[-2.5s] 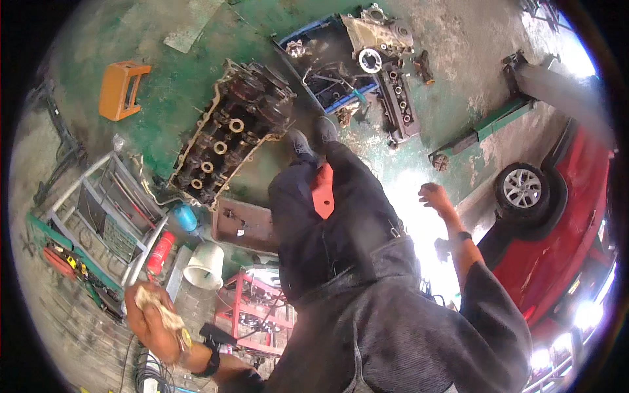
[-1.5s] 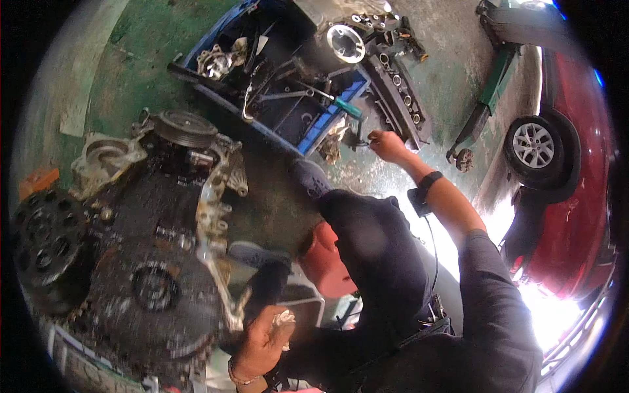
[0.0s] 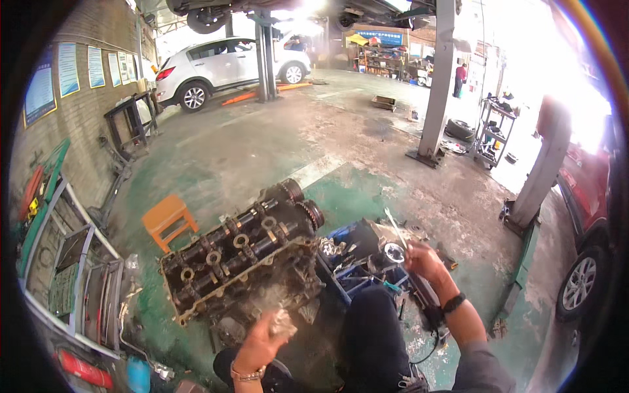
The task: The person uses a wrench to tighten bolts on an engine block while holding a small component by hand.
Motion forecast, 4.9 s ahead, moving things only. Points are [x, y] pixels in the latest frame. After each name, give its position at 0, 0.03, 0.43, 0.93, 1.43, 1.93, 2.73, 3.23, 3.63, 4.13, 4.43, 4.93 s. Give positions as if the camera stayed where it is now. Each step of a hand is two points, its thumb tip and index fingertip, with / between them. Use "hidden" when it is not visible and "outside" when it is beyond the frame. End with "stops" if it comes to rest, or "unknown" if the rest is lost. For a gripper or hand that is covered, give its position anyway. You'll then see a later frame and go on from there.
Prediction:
silver combination wrench: [397, 229] [396, 227] [345, 209] [308, 214] [289, 258] [280, 266] [282, 258] [281, 256] [287, 247] [271, 241] [258, 231] [250, 248]
crumpled white rag: [281, 322] [276, 323] [215, 311] [204, 290] [239, 290] [260, 279] [257, 275] [256, 273] [255, 272] [258, 277] stops
left hand: [289, 330]/[286, 313] [283, 331]/[278, 312] [216, 304]/[214, 294] [181, 267]/[197, 283] [244, 276]/[243, 270] [271, 275]/[254, 255] [268, 270]/[254, 256] [268, 268]/[254, 255] [266, 267]/[255, 256] [266, 270]/[247, 254] [266, 272]/[246, 256] [267, 275]/[245, 261]
right hand: [410, 251]/[408, 254] [409, 244]/[407, 247] [360, 220]/[352, 218] [334, 220]/[322, 215] [313, 265]/[302, 260] [302, 277]/[292, 269] [303, 259]/[296, 253] [296, 251]/[295, 245] [298, 221]/[298, 218] [276, 214]/[279, 203] [247, 200]/[257, 194] [214, 247]/[214, 240]

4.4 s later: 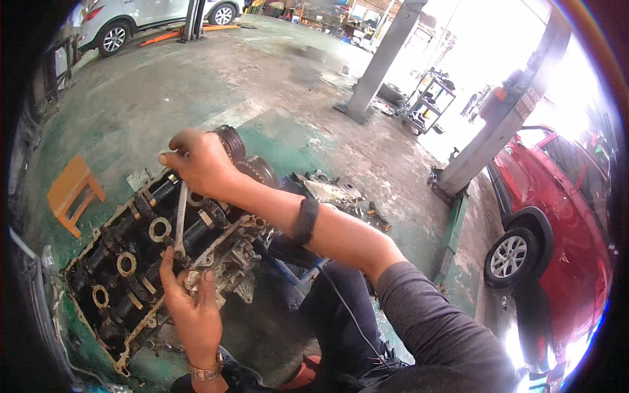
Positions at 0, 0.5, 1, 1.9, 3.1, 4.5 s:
silver combination wrench: [182, 208] [175, 238] [170, 274] [182, 210] [212, 222] [213, 195]
crumpled white rag: [196, 283] [197, 287] [200, 285] [205, 281] [196, 269] [204, 261]
left hand: [206, 275]/[171, 251] [207, 278]/[172, 259] [216, 286]/[183, 265] [218, 273]/[188, 258] [209, 262]/[169, 242] [218, 254]/[178, 236]
right hand: [164, 162]/[177, 149] [124, 241]/[122, 228] [189, 348]/[179, 331] [172, 163]/[173, 153] [248, 212]/[248, 207] [232, 179]/[232, 164]

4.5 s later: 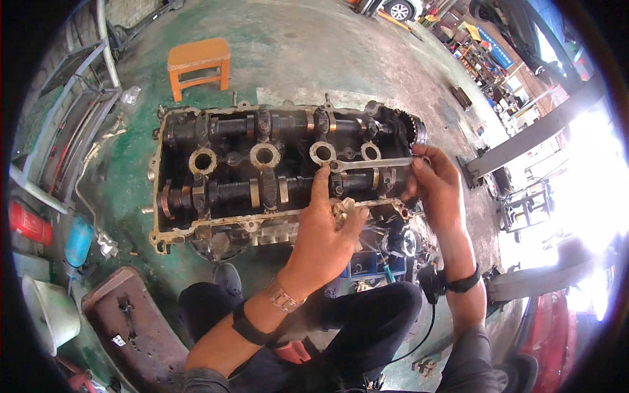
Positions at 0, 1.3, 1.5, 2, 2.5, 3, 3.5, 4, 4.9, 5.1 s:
silver combination wrench: [380, 163] [383, 177] [384, 153] [320, 123] [362, 183] [382, 153] [368, 170] [338, 210] [300, 226] [305, 222]
crumpled white rag: [344, 209] [341, 209] [341, 208] [338, 204] [339, 209] [324, 217] [270, 200] [199, 180] [254, 200] [255, 199]
left hand: [368, 213]/[330, 171] [361, 211]/[327, 169] [363, 210]/[330, 170] [358, 206]/[329, 171] [356, 215]/[327, 173] [335, 207]/[320, 175] [285, 175]/[283, 172] [214, 162]/[216, 153] [260, 200]/[265, 189] [261, 201]/[265, 190]
right hand: [411, 164]/[412, 152] [409, 202]/[412, 195] [417, 156]/[414, 139] [300, 113]/[308, 92] [385, 216]/[379, 207] [408, 152]/[397, 141] [390, 221]/[381, 208] [382, 249]/[371, 239] [328, 270]/[317, 262] [340, 257]/[329, 241]

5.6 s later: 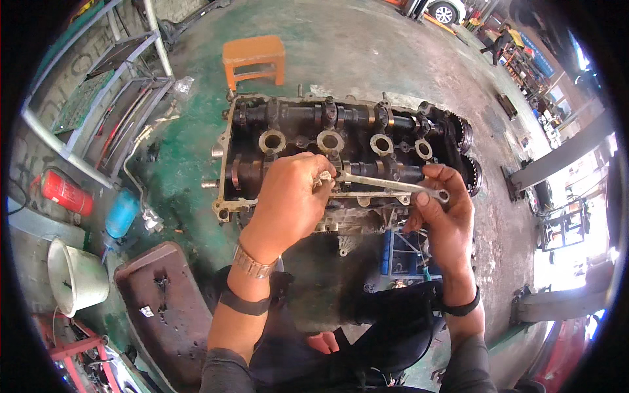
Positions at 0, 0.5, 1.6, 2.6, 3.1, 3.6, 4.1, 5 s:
silver combination wrench: [393, 185] [387, 194] [353, 135] [311, 209] [362, 212] [392, 169] [389, 146] [373, 132]
crumpled white rag: [322, 179] [328, 178] hidden [196, 158] [278, 152] [320, 164] [326, 160] [332, 157]
left hand: [329, 183]/[329, 174] [336, 181]/[332, 173] [345, 186]/[341, 179] [205, 131]/[203, 130] [300, 145]/[299, 141] [334, 164]/[332, 154] [335, 162]/[334, 154] [335, 158]/[333, 147]
right hand: [418, 195]/[425, 175] [415, 208]/[410, 200] [344, 108]/[353, 84] [296, 260]/[284, 249] [385, 268]/[376, 262] [436, 162]/[430, 152] [416, 118]/[416, 110] [375, 95]/[378, 88]

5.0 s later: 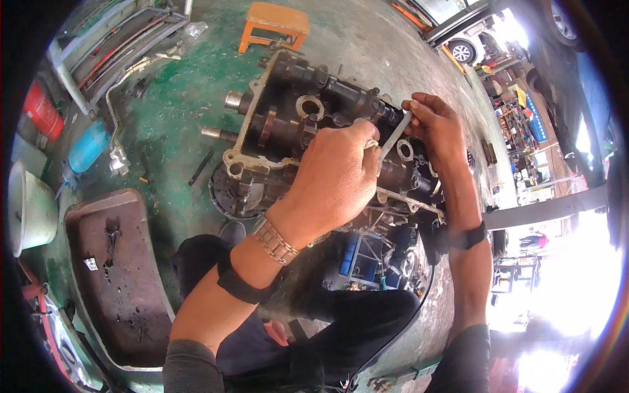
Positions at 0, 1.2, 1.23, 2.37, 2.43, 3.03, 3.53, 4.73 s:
silver combination wrench: [394, 136] [361, 119] [360, 119] [359, 210] [364, 209] [389, 201] [409, 185] [424, 192]
crumpled white rag: [371, 145] [263, 77] [258, 74] [320, 105] [327, 111] [357, 148] [361, 148] [348, 123]
left hand: [375, 147]/[375, 136] [291, 61]/[296, 64] [284, 56]/[289, 59] [345, 106]/[344, 109] [356, 117]/[352, 116] [371, 160]/[374, 151] [375, 157]/[376, 151] [372, 129]/[365, 129]
right hand: [412, 104]/[412, 98] [338, 82]/[339, 56] [334, 82]/[333, 56] [348, 281]/[342, 268] [354, 282]/[350, 268] [402, 252]/[400, 254] [447, 204]/[447, 198] [467, 209]/[470, 197]

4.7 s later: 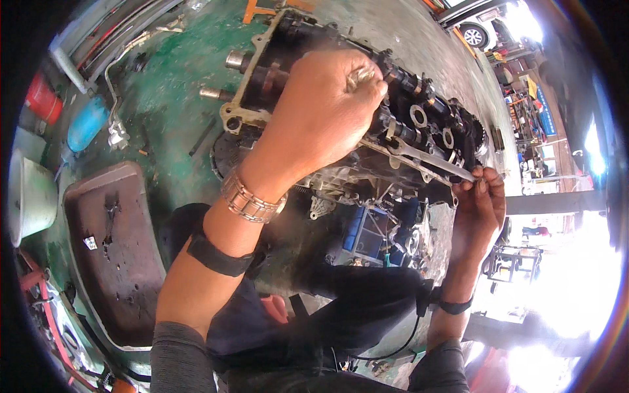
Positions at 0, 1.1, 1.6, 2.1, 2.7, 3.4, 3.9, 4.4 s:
silver combination wrench: [438, 162] [420, 158] [423, 147] [424, 141] [425, 128] [411, 95] [391, 85] [374, 84]
crumpled white rag: [360, 78] [370, 98] [371, 100] [376, 101] [375, 98] [373, 91] [312, 29] [239, 21]
left hand: [387, 84]/[379, 85] [387, 107]/[384, 111] [392, 109]/[391, 107] [389, 110]/[386, 109] [389, 104]/[384, 105] [387, 96]/[377, 105] [343, 30]/[345, 35] [278, 20]/[264, 4]
right hand: [483, 184]/[486, 171] [456, 196]/[461, 187] [461, 171]/[463, 159] [460, 154]/[460, 140] [458, 131]/[454, 118] [423, 64]/[424, 58] [371, 36]/[378, 21] [344, 41]/[344, 23]

